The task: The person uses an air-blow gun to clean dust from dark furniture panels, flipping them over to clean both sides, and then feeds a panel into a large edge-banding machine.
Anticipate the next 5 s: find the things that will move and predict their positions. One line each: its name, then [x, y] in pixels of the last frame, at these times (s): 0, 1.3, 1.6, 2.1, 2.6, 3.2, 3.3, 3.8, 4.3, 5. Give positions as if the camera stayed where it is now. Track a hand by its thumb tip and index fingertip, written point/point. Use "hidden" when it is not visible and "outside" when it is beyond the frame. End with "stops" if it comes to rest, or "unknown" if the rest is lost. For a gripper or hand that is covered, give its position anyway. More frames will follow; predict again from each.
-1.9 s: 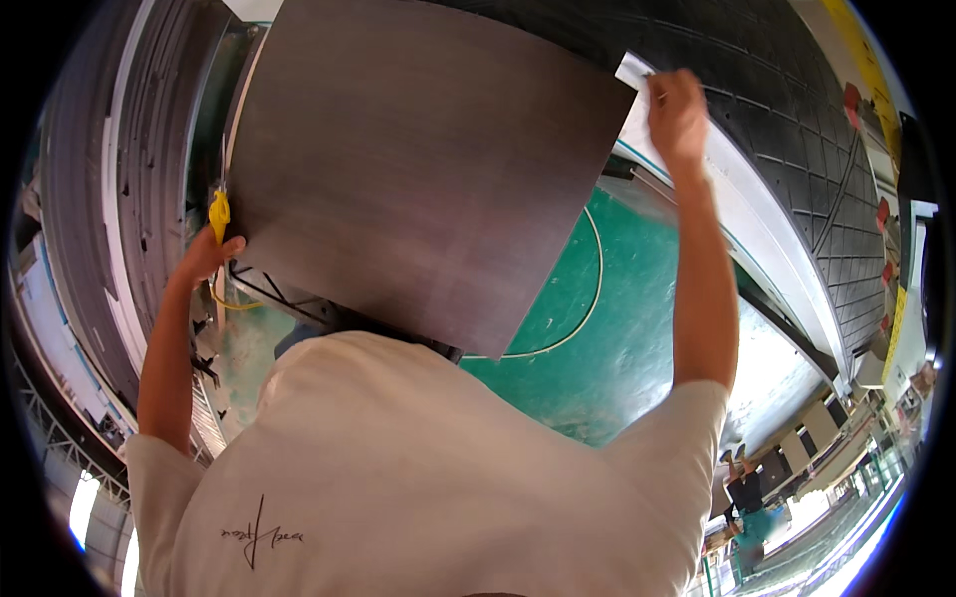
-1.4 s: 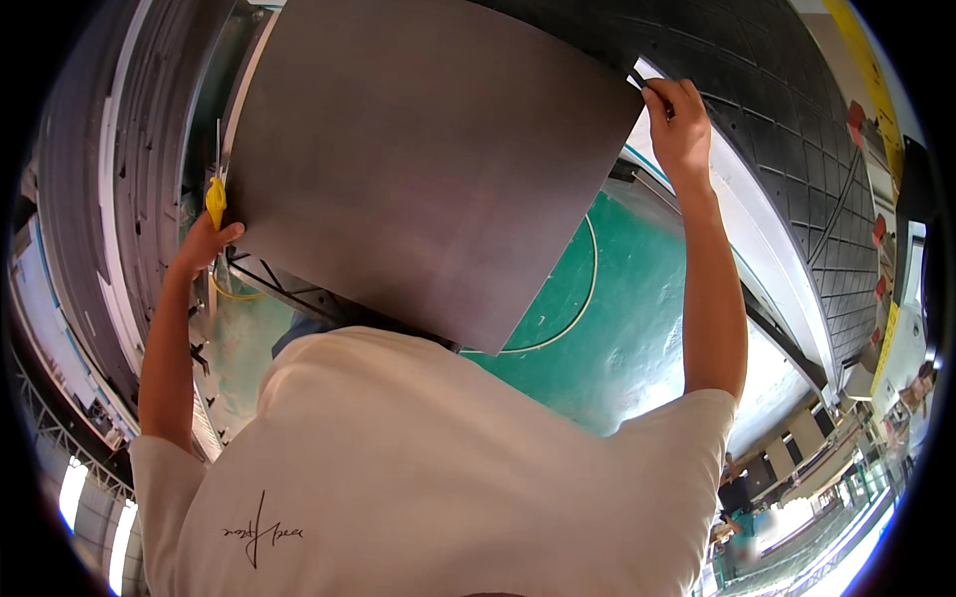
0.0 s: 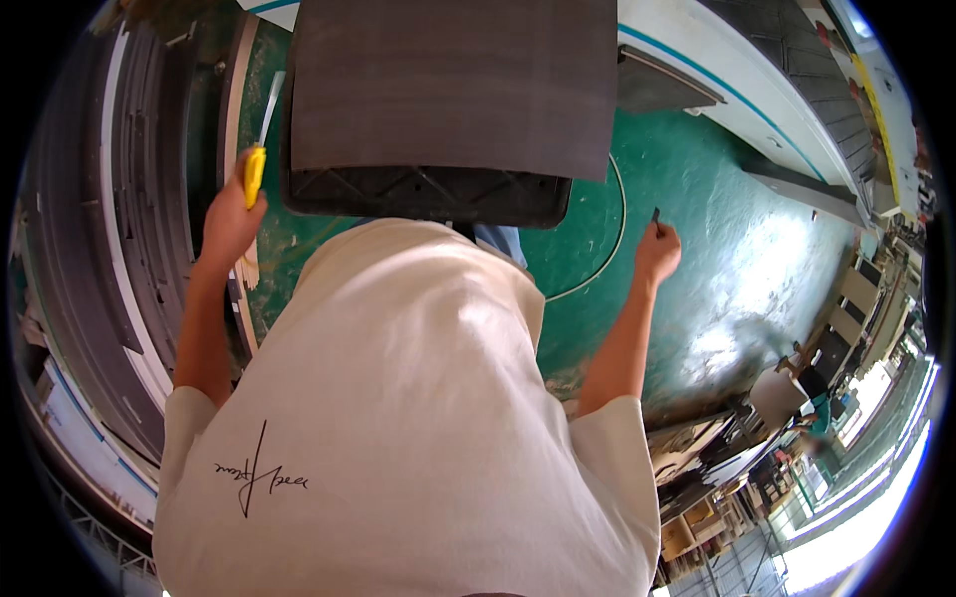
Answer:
dark brown furniture panel: [453, 82] [453, 82] [453, 82] [458, 37] [450, 43] [458, 38] [479, 45] outside outside outside
yellow air-blow gun: [254, 172] [378, 54] [428, 39] [613, 112] [616, 241] [693, 246] [711, 246] [766, 170] [742, 121] outside
left hand: [266, 187]/[253, 170] [394, 109]/[364, 85] [461, 80]/[438, 58] [349, 112]/[330, 86] [503, 101]/[504, 65] [582, 159]/[606, 122] [603, 168]/[633, 122] unknown

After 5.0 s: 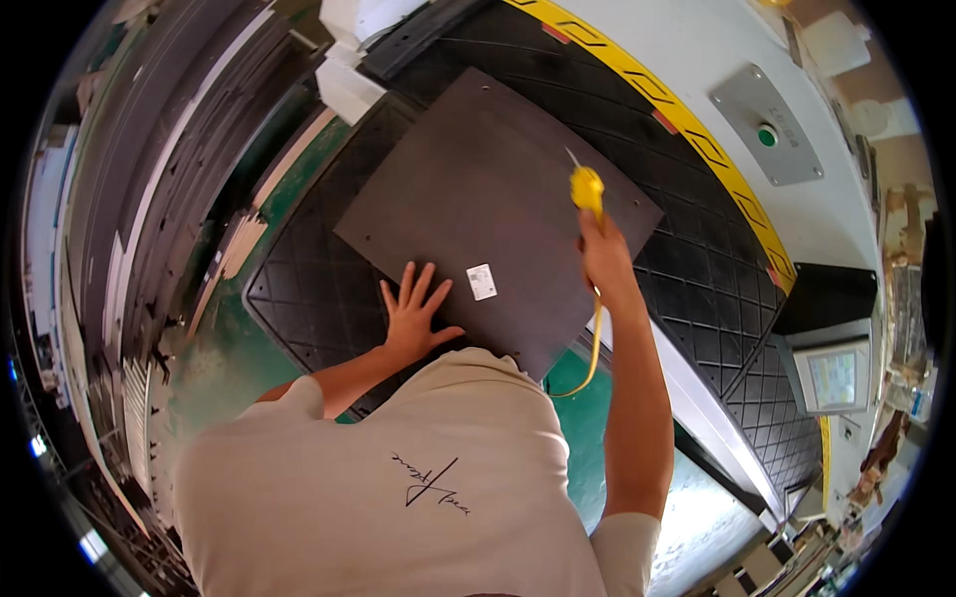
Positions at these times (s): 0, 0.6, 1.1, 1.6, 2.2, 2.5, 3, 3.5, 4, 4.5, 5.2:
dark brown furniture panel: [496, 216] [526, 171] [557, 130] [559, 131] [557, 134] [559, 136] [562, 130] [569, 123] [575, 129] stops
yellow air-blow gun: [587, 193] [536, 261] [642, 367] [739, 268] [669, 311] [606, 385] [681, 506] [599, 445] [563, 394] [597, 398] [576, 412]
left hand: [460, 332]/[450, 282] [511, 284]/[497, 222] [538, 215]/[525, 152] [540, 211]/[532, 150] [539, 211]/[530, 153] [533, 205]/[526, 148] [526, 189]/[524, 140] [536, 204]/[540, 172] [543, 215]/[558, 187] stops
right hand: [589, 208]/[584, 233] [549, 287]/[549, 296] [626, 395]/[623, 376] [695, 302]/[711, 270] [639, 350]/[634, 329] [590, 409]/[585, 416] [670, 497]/[666, 494] [572, 466]/[574, 451] [554, 416]/[562, 402] [573, 420]/[582, 403] [555, 435]/[552, 427]

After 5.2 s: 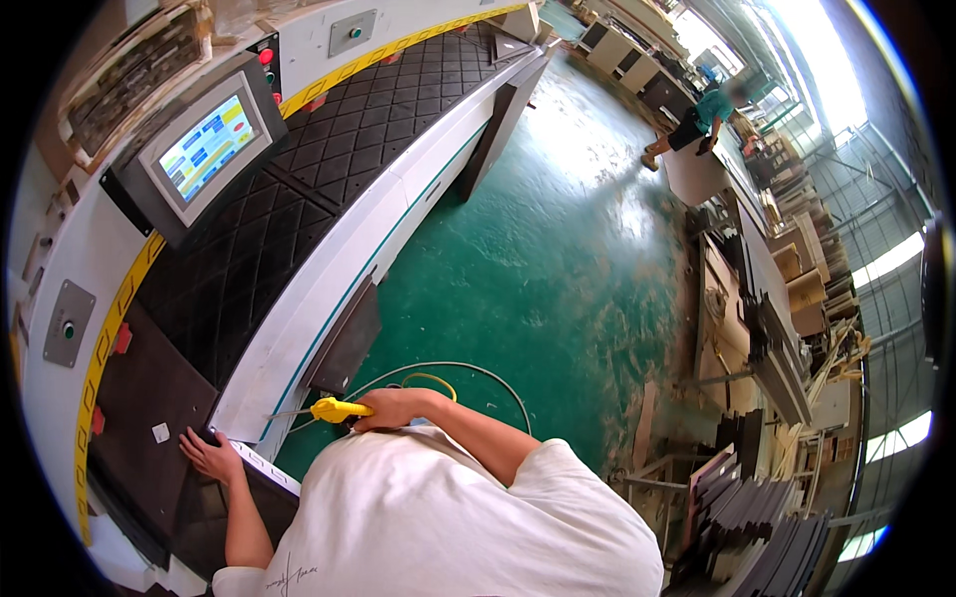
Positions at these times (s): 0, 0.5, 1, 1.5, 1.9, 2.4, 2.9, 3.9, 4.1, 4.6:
yellow air-blow gun: [335, 409] [334, 410] [334, 410] [337, 411] [341, 410] [343, 410] [342, 408] [382, 393] [385, 391] [405, 336]
right hand: [356, 430]/[362, 423] [355, 429]/[362, 423] [355, 430]/[360, 423] [356, 430]/[362, 422] [360, 428]/[365, 420] [364, 429]/[368, 419] [360, 426]/[367, 419] [398, 412]/[402, 410] [398, 407]/[398, 408] [405, 366]/[403, 367]

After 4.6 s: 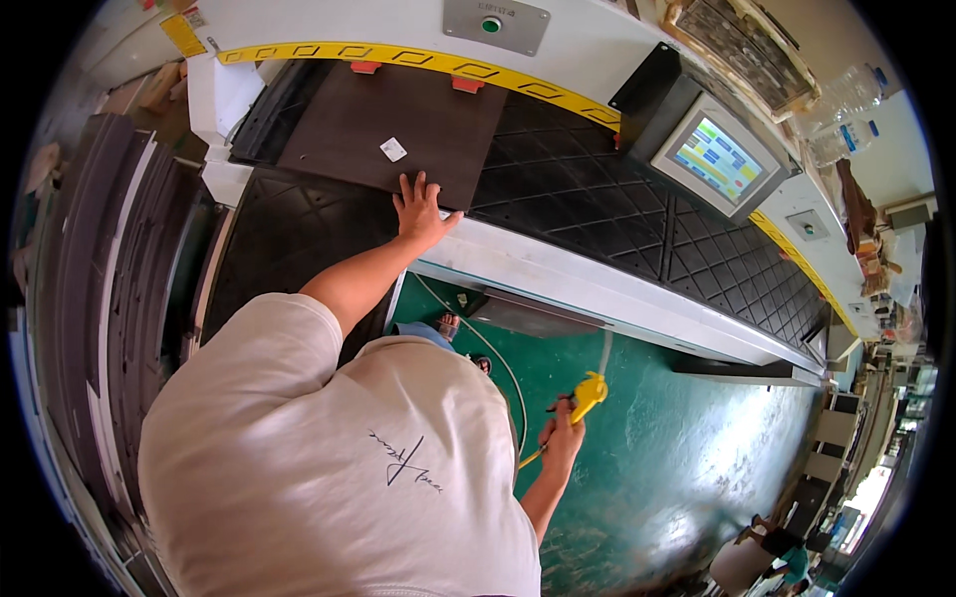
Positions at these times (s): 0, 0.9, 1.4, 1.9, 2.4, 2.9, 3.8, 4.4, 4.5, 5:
dark brown furniture panel: [396, 134] [406, 153] [377, 212] [382, 209] [428, 197] [416, 171] [400, 141] stops
yellow air-blow gun: [589, 394] [510, 366] [517, 316] [459, 162] [542, 233] [517, 263] [515, 247] [505, 104] [506, 101] [502, 199]
left hand: [455, 216]/[436, 188] [438, 245]/[421, 232] [312, 318]/[309, 309] [313, 257]/[300, 246] [366, 194]/[347, 188] [405, 253]/[386, 222] [423, 210]/[398, 164] [414, 208]/[388, 163] stops
right hand: [561, 402]/[556, 399] [531, 380]/[506, 384] [522, 333]/[523, 339] [459, 180]/[471, 184] [516, 269]/[517, 251] [487, 295]/[487, 282] [499, 274]/[500, 275] [469, 166]/[491, 124] [464, 163]/[489, 122] [483, 253]/[488, 215]

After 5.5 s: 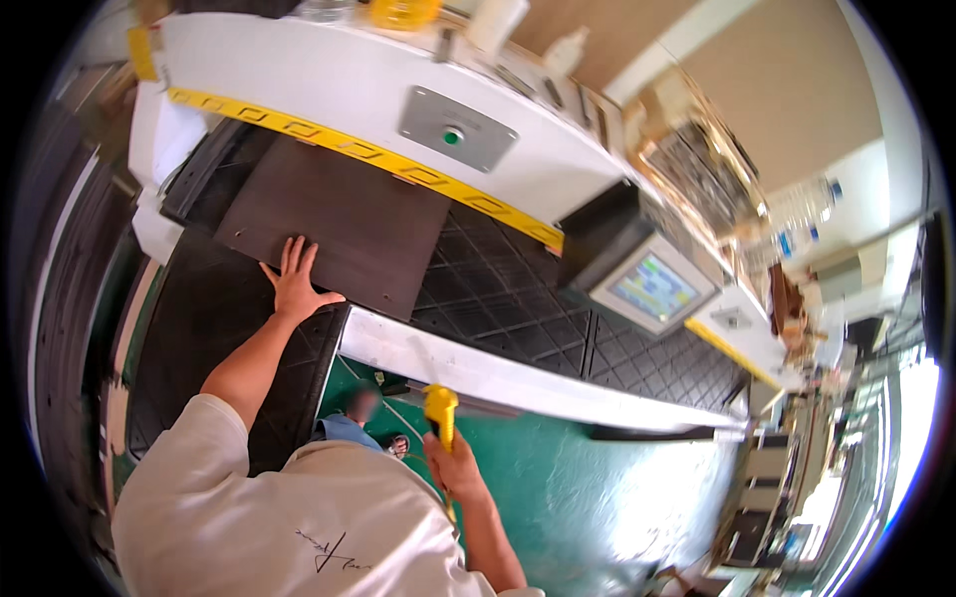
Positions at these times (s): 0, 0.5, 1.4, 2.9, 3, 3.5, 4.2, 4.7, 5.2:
yellow air-blow gun: [439, 409] [562, 458] [441, 441] [452, 456] [453, 456] [453, 456] [444, 460] [455, 484] [501, 479]
right hand: [419, 441]/[416, 435] [535, 468]/[538, 461] [424, 475]/[421, 455] [465, 469]/[434, 478] [466, 469]/[434, 478] [466, 469]/[436, 478] [457, 471]/[431, 482] [476, 491]/[453, 501] [500, 494]/[472, 500]

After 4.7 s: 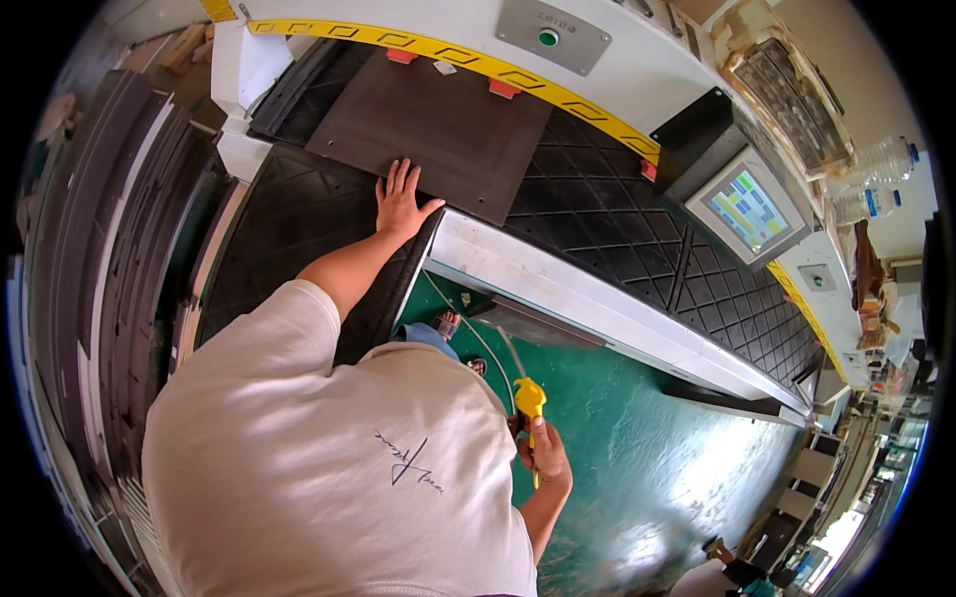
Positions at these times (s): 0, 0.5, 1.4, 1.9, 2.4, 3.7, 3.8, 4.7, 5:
dark brown furniture panel: [430, 131] [430, 131] [430, 131] [430, 131] [433, 130] [446, 211] [443, 213] [442, 203] [451, 202]
yellow air-blow gun: [529, 400] [575, 401] [533, 414] [541, 408] [552, 404] [531, 184] [492, 163] [575, 310] [533, 344]
left hand: [439, 200]/[415, 166] [449, 213]/[453, 183] [469, 213]/[481, 200] [473, 215]/[479, 200] [476, 216]/[479, 200] [480, 193]/[473, 162] [480, 193]/[474, 164] [466, 194]/[470, 184] [381, 190]/[376, 171]
right hand: [548, 409]/[523, 419] [572, 417]/[542, 420] [546, 425]/[523, 439] [554, 419]/[526, 427] [561, 418]/[533, 411] [530, 193]/[534, 217] [491, 180]/[501, 197] [563, 324]/[562, 326] [527, 346]/[525, 347]

